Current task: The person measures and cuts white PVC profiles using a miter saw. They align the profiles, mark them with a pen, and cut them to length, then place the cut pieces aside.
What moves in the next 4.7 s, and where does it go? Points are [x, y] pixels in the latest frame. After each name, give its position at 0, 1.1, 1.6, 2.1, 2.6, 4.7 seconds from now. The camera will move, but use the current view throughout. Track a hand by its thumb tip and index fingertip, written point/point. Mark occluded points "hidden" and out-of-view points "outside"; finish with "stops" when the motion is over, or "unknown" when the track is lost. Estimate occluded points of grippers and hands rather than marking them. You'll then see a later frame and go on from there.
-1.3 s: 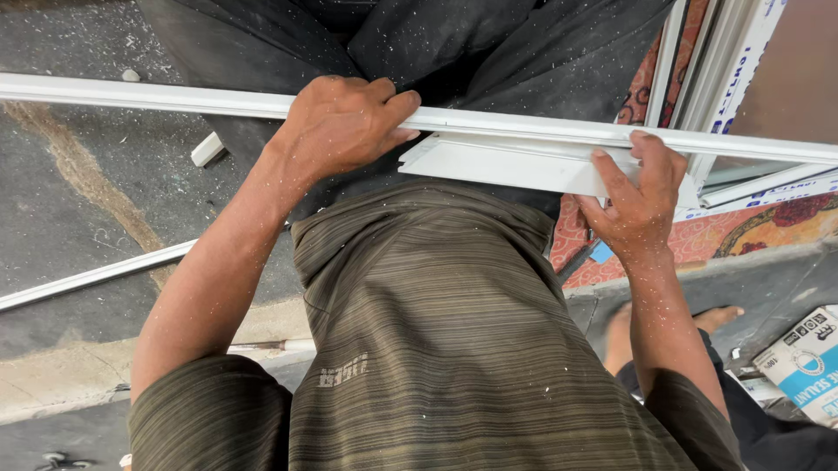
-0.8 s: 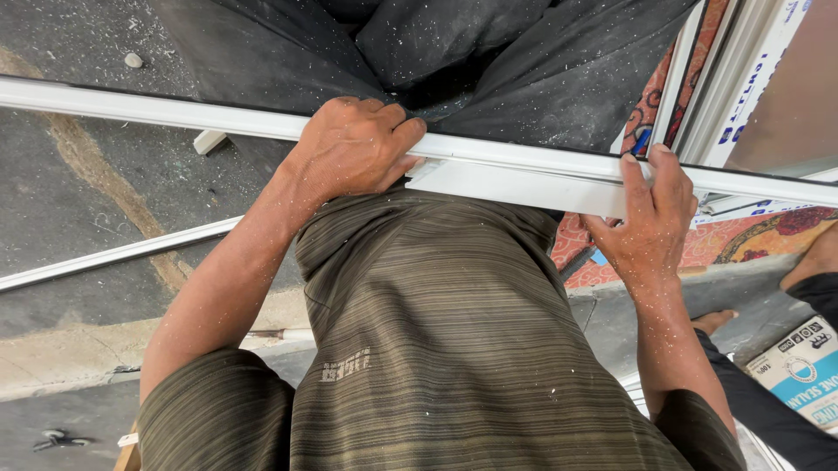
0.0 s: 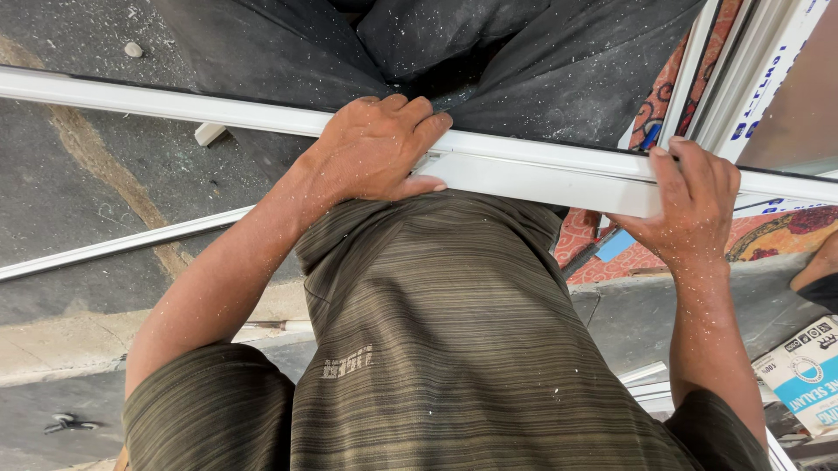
long white PVC profile: [458, 141] [458, 137] [457, 138] [455, 135] [454, 135] outside
short mitered white PVC piece: [543, 182] [558, 179] [553, 179] [552, 174] [551, 174] outside
left hand: [443, 190]/[442, 117] [444, 192]/[406, 131] [439, 187]/[411, 136] [425, 174]/[414, 130] [426, 170]/[411, 125] outside
right hand: [606, 203]/[657, 158] [617, 200]/[686, 177] [623, 182]/[674, 163] [629, 185]/[678, 168] [626, 180]/[677, 162] outside

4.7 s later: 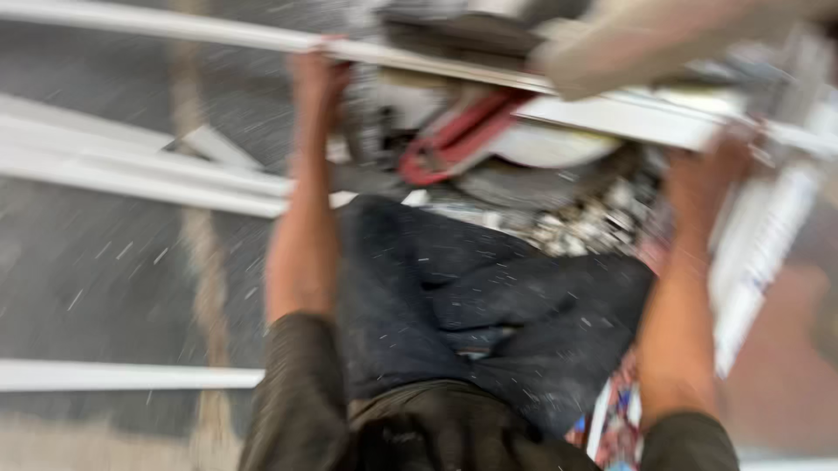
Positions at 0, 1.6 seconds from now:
long white PVC profile: [439, 67] [573, 60]
short mitered white PVC piece: [635, 120] [656, 91]
right hand: [673, 136]/[754, 105] [621, 76]/[615, 74]

